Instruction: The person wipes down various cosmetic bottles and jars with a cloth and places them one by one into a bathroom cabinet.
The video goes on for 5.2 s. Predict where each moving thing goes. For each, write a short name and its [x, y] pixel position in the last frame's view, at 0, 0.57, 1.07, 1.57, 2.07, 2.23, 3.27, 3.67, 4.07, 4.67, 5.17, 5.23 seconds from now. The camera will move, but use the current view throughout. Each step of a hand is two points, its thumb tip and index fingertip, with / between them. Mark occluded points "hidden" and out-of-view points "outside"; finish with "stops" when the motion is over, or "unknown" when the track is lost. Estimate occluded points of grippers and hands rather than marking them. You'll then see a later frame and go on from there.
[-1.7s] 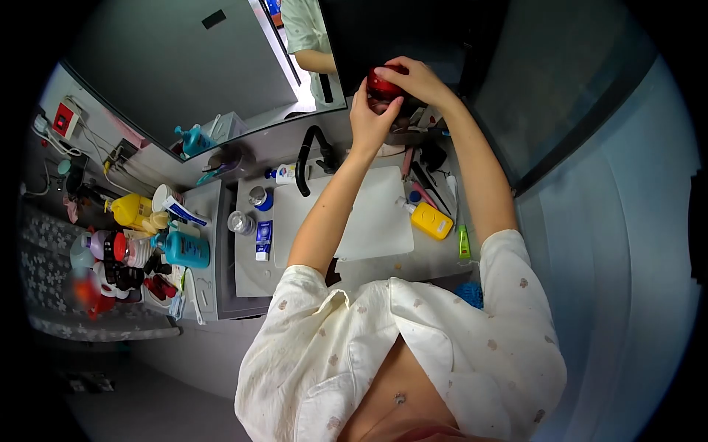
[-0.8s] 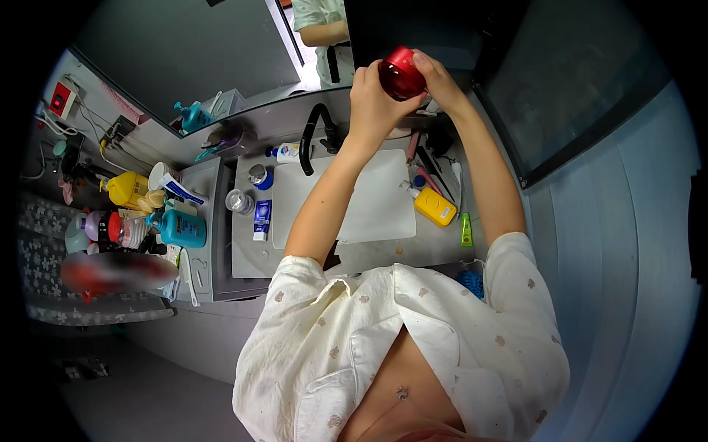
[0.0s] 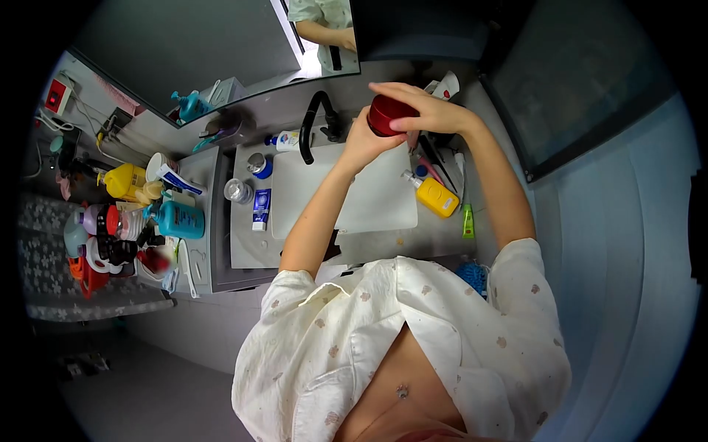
red cream jar: [386, 122] [379, 140] [370, 138] [378, 140] [377, 127] [380, 126] [394, 105] [407, 74] [399, 38] [384, 34] stops
red jar lid: [393, 112] [384, 131] [395, 116] [380, 131] [382, 118] [384, 116] [401, 93] [408, 60] [401, 27] [385, 25] [381, 30] [381, 30]
left hand: [403, 138]/[387, 111] [399, 156]/[378, 121] [389, 160]/[365, 117] [398, 156]/[370, 119] [397, 142]/[369, 110] [400, 140]/[375, 109] [417, 117]/[379, 84] [385, 65]/[423, 64] [379, 55]/[384, 59] [391, 74]/[373, 45] [372, 122]/[373, 111] [357, 150]/[358, 141]
right hand: [395, 125]/[380, 93] [386, 146]/[377, 117] [406, 139]/[379, 95] [369, 132]/[390, 122] [403, 120]/[395, 85] [398, 135]/[371, 98] [409, 117]/[393, 79] [429, 68]/[390, 41] [391, 39]/[395, 16] [372, 41]/[389, 10] [405, 78]/[408, 66] [391, 110]/[390, 103]

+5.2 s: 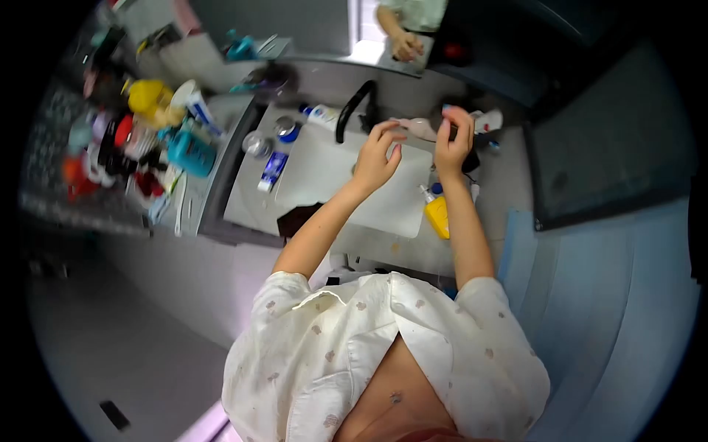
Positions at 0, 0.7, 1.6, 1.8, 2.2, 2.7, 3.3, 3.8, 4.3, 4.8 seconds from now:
large red Olay bottle with wide cap: [152, 183] [152, 183] [152, 181] [152, 181] [136, 191] [183, 210] [296, 186] [331, 158] [344, 157] [335, 157]
left hand: [395, 147]/[398, 139] [220, 258]/[216, 252] [157, 176]/[144, 189] [156, 177]/[145, 187] [132, 190]/[136, 188] [163, 203]/[183, 206] [296, 185]/[296, 172] [323, 149]/[330, 149] [328, 142]/[345, 150] [342, 154]/[338, 152]
right hand: [440, 123]/[442, 115] [256, 224]/[261, 227] [210, 204]/[214, 207] [213, 206]/[218, 209] [210, 208]/[214, 212] [203, 202]/[198, 175] [312, 205]/[320, 183] [356, 126]/[356, 113] [358, 126]/[360, 120] [340, 178]/[348, 169]

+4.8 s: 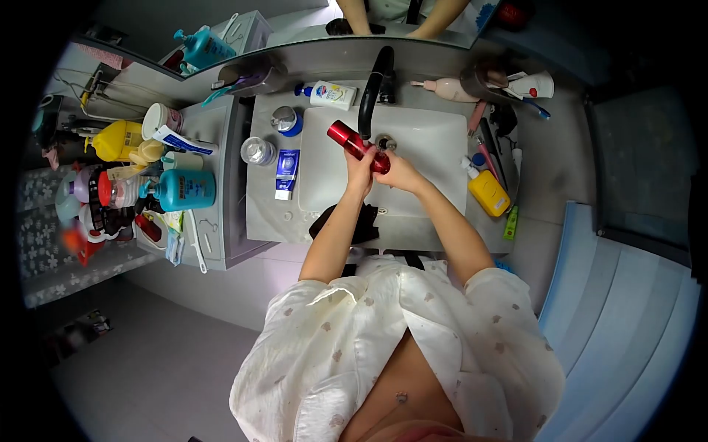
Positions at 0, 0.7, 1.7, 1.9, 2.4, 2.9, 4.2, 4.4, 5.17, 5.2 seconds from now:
large red Olay bottle with wide cap: [358, 147] [342, 148] [341, 136] [353, 138] [356, 149] [328, 154] [330, 173] [340, 174] stops
dark brown cloth: [356, 223] [356, 223] [356, 223] [356, 223] [356, 223] [356, 223] [353, 206] [357, 211] [374, 204] [374, 203]
left hand: [368, 145]/[361, 141] [333, 133]/[330, 135] [336, 122]/[330, 121] [330, 117]/[335, 114] [355, 142]/[349, 135] [337, 158]/[324, 148] [329, 177]/[336, 172] [339, 183]/[347, 171] [355, 175]/[352, 156] [353, 175]/[350, 156]
right hand: [372, 174]/[378, 158] [353, 164]/[360, 152] [353, 160]/[356, 145] [368, 149]/[362, 156] [378, 100]/[372, 101] [379, 190]/[384, 186] [345, 202]/[353, 175] [346, 212]/[354, 183] [359, 188]/[355, 186] [360, 186]/[356, 188]

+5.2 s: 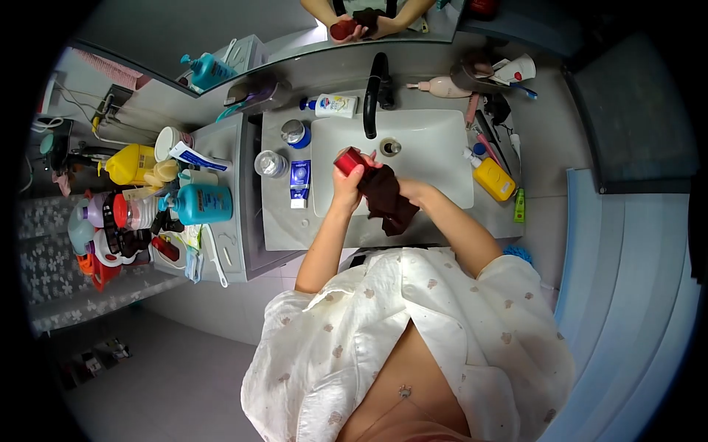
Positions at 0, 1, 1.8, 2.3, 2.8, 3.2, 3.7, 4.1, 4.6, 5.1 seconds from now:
large red Olay bottle with wide cap: [355, 167] [428, 131] [445, 152] [429, 158] [434, 148] [421, 160] [422, 168] [422, 173] [429, 153] [435, 142]
dark brown cloth: [386, 197] [411, 172] [419, 175] [418, 194] [415, 182] [396, 158] [409, 152] [406, 163] [393, 157] [406, 167]
left hand: [364, 167]/[359, 152] [394, 198]/[389, 174] [422, 188]/[416, 162] [434, 192]/[431, 157] [412, 158]/[413, 156] [397, 142]/[407, 141] [413, 156]/[406, 138] [411, 140]/[413, 145] [407, 145]/[399, 147] [403, 141]/[402, 137]
right hand: [372, 181]/[368, 184] [394, 157]/[412, 145] [435, 148]/[451, 125] [421, 167]/[418, 134] [440, 157]/[423, 132] [400, 163]/[426, 141] [399, 171]/[414, 139] [405, 180]/[416, 147] [421, 165]/[430, 134] [402, 175]/[414, 144]

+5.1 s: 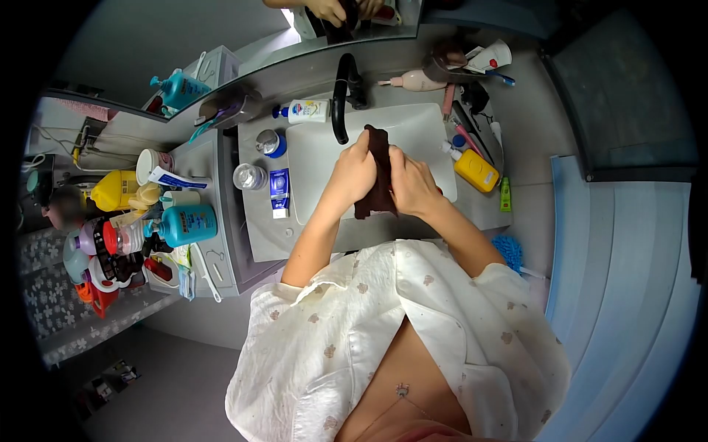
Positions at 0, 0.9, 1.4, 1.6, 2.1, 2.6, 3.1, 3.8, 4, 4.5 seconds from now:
large red Olay bottle with wide cap: [403, 146] [413, 124] [404, 116] [410, 106] [449, 90] [542, 1] outside outside outside outside
dark brown cloth: [376, 173] [392, 164] [397, 192] [391, 163] [409, 164] [442, 131] [444, 137] [438, 132] [438, 127] [437, 111]
left hand: [372, 147]/[372, 142] [399, 169]/[395, 146] [397, 176]/[405, 158] [398, 159]/[401, 158] [404, 109]/[419, 127] [455, 114]/[439, 76] [462, 102]/[452, 78] [460, 102]/[449, 81] [462, 94]/[452, 63] [455, 81]/[446, 62]
right hand: [374, 181]/[384, 148] [430, 110]/[418, 100] [413, 114]/[411, 92] [406, 141]/[405, 122] [436, 123]/[431, 96] [524, 13]/outside outside outside outside outside

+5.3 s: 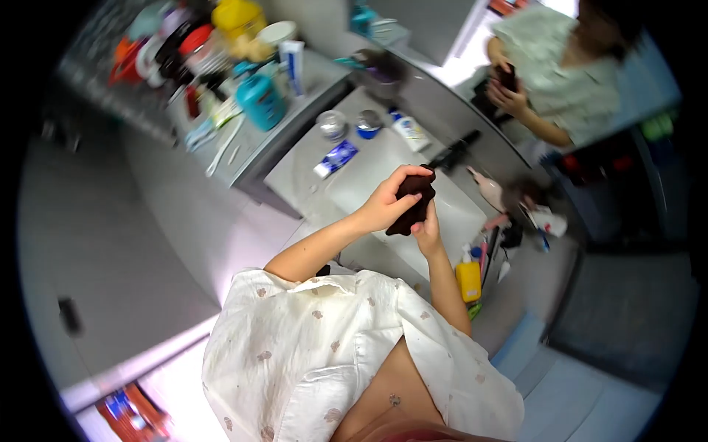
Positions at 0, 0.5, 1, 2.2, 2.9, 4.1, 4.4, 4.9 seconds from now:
slim red Olay bottle: [191, 102] [191, 102] [187, 100] [181, 142] [388, 204] [406, 198] [392, 188] [403, 185]
dark brown cloth: [413, 201] [274, 204] [294, 193] [300, 191] [369, 199] stops
left hand: [415, 197]/[425, 174] [237, 180]/[233, 171] [187, 112]/[177, 116] [159, 146]/[184, 140] [386, 203]/[391, 206] [400, 169]/[399, 173] [397, 174]/[388, 183] [392, 190]/[399, 177]
right hand: [416, 220]/[418, 185] [321, 174]/[320, 174] [331, 187]/[339, 180] [329, 194]/[343, 192] [440, 161]/[449, 150] [409, 204]/[427, 196] [413, 170]/[420, 174] [425, 159]/[417, 168]

